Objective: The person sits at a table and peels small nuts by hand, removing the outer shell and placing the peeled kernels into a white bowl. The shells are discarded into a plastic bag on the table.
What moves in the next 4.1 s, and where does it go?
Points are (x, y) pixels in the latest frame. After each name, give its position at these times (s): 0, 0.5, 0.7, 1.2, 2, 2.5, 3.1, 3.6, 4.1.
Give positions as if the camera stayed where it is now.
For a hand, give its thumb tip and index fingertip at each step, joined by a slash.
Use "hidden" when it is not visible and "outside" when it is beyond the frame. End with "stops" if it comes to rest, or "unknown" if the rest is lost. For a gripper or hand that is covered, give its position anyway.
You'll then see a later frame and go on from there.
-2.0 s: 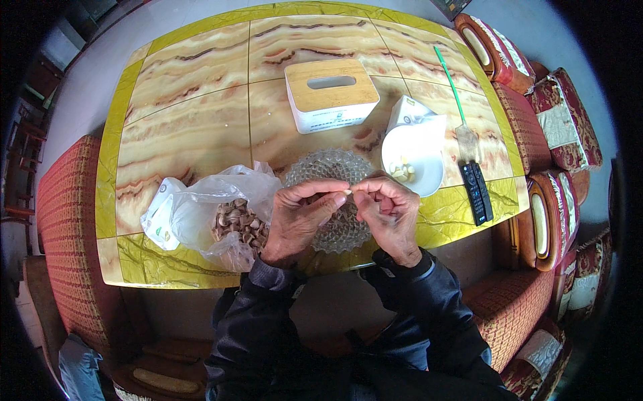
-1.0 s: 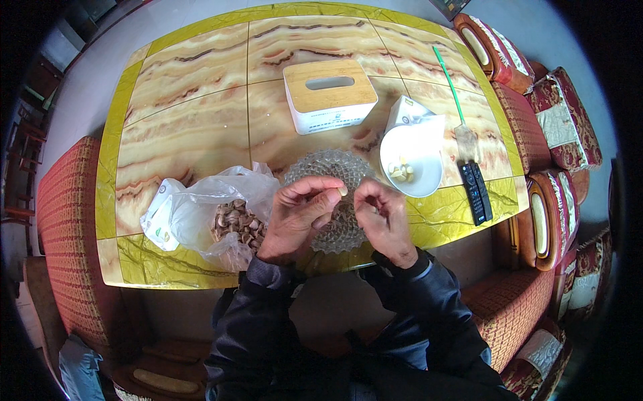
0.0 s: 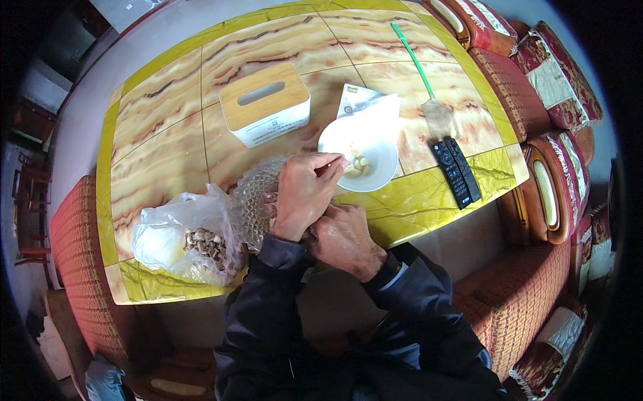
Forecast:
white bowl: (360, 153) (360, 153) (360, 153) (336, 138) (318, 140) stops
small garlic clove: hidden hidden hidden hidden (276, 193) (273, 200) (281, 202) (283, 203) (279, 200)
left hand: (343, 162)/(338, 156) (262, 164)/(274, 154) (242, 172)/(254, 160) (238, 187)/(250, 176) (245, 190)/(264, 176) (261, 196)/(266, 190) (274, 207)/(274, 202) (277, 207)/(279, 206) (274, 202)/(275, 202)
right hand: (307, 233)/(310, 223) (357, 187)/(363, 215) (401, 170)/(397, 199) (364, 157)/(363, 177) (279, 202)/(277, 196) (276, 201)/(272, 191) (286, 202)/(281, 194) (288, 202)/(282, 197) (284, 206)/(276, 192)

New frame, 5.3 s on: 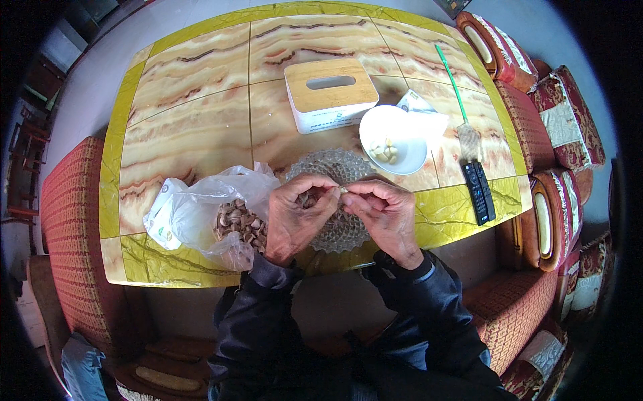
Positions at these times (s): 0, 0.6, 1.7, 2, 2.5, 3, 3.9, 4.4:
right hand: (345, 200)/(344, 189) (347, 201)/(340, 193) (347, 201)/(345, 193) (348, 199)/(345, 191) (348, 195)/(344, 185) (353, 191)/(344, 184) (350, 201)/(347, 187) (355, 192)/(346, 184)

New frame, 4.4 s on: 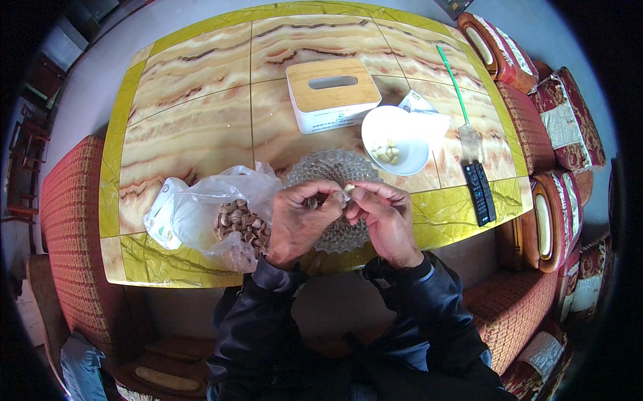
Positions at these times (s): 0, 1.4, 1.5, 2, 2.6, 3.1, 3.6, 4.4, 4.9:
small garlic clove: (349, 188) (345, 200) (344, 201) hidden hidden hidden hidden hidden hidden
small garlic clove: hidden hidden hidden hidden (317, 199) (341, 186) (339, 189) (340, 198) (344, 194)
left hand: (337, 198)/(339, 195) (341, 200)/(337, 199) (340, 200)/(336, 198) (340, 197)/(332, 197) (306, 169)/(333, 168) (319, 176)/(332, 170) (336, 191)/(338, 188) (337, 199)/(338, 194) (337, 194)/(342, 192)
right hand: (357, 192)/(348, 184) (348, 197)/(347, 190) (347, 200)/(346, 190) (405, 157)/(405, 155) (347, 201)/(346, 190) (344, 195)/(340, 183) (348, 194)/(344, 182) (349, 201)/(344, 192) (350, 198)/(345, 187)

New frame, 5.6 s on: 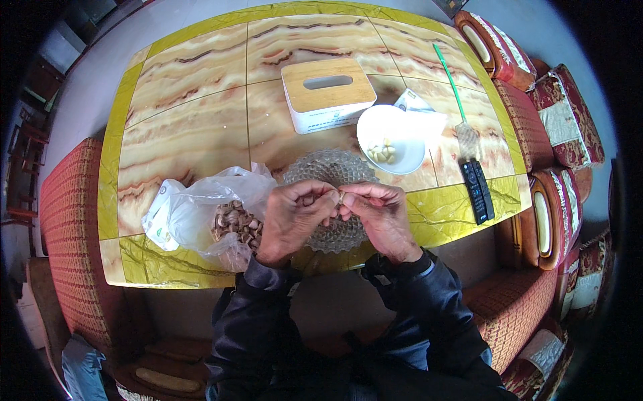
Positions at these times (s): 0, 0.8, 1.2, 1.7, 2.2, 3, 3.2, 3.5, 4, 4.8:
small garlic clove: (341, 196) (343, 191) (346, 187) (339, 191) (336, 194) (336, 191) (337, 191) (340, 189) (325, 175) (338, 188)
left hand: (333, 198)/(334, 199) (333, 197)/(331, 197) (335, 195)/(329, 195) (333, 197)/(333, 190) (330, 196)/(329, 192) (330, 194)/(335, 185) (331, 193)/(337, 184) (335, 196)/(339, 184) (315, 181)/(323, 178) (326, 186)/(333, 194)
right hand: (345, 201)/(339, 192) (350, 189)/(342, 187) (349, 194)/(344, 183) (342, 202)/(341, 191) (341, 202)/(338, 194) (343, 198)/(338, 197) (343, 198)/(340, 198) (343, 198)/(343, 198) (344, 201)/(347, 197) (344, 195)/(346, 184)

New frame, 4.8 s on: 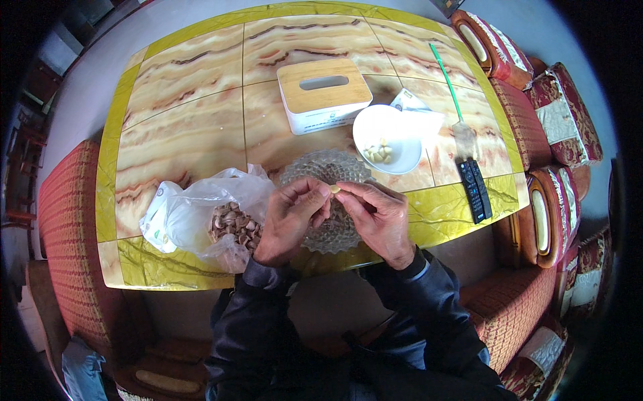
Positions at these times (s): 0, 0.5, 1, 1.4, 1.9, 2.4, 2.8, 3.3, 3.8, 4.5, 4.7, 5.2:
handful of unpeeled garlic cloves: hidden hidden hidden hidden hidden hidden (291, 202) (310, 198) hidden hidden hidden hidden
small garlic clove: hidden hidden hidden hidden hidden hidden hidden (345, 182) (342, 183) (337, 185) (339, 186) (331, 191)
left hand: (323, 187)/(329, 194) (339, 197)/(337, 192) (337, 204)/(339, 191) (330, 228)/(339, 185) (370, 223)/(360, 184) (373, 239)/(376, 212) (344, 208)/(359, 194) (301, 174)/(323, 165) (342, 192)/(346, 185) (331, 191)/(334, 178) (331, 193)/(333, 183) (328, 198)/(329, 193)
right hand: (341, 195)/(343, 184) (393, 159)/(398, 153) (361, 186)/(355, 169) (314, 232)/(292, 220) (239, 222)/(224, 218) (232, 220)/(230, 213) (286, 207)/(278, 191) (330, 192)/(321, 170) (343, 196)/(340, 160) (343, 192)/(338, 175) (344, 191)/(343, 180) (345, 198)/(339, 190)

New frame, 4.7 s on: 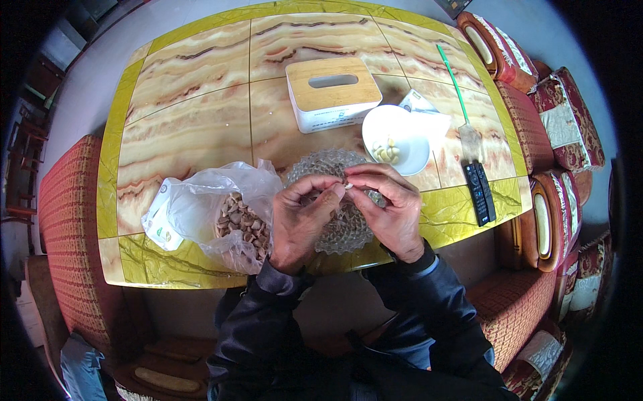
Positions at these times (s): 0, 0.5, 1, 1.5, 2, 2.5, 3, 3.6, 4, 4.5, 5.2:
left hand: (339, 193)/(341, 183) (336, 198)/(336, 193) (336, 198)/(334, 196) (338, 200)/(336, 198) (331, 194)/(333, 190) (336, 195)/(335, 193) (339, 197)/(332, 195) (342, 196)/(336, 189) (339, 192)/(336, 183) (335, 186)/(337, 183) (341, 198)/(339, 176)

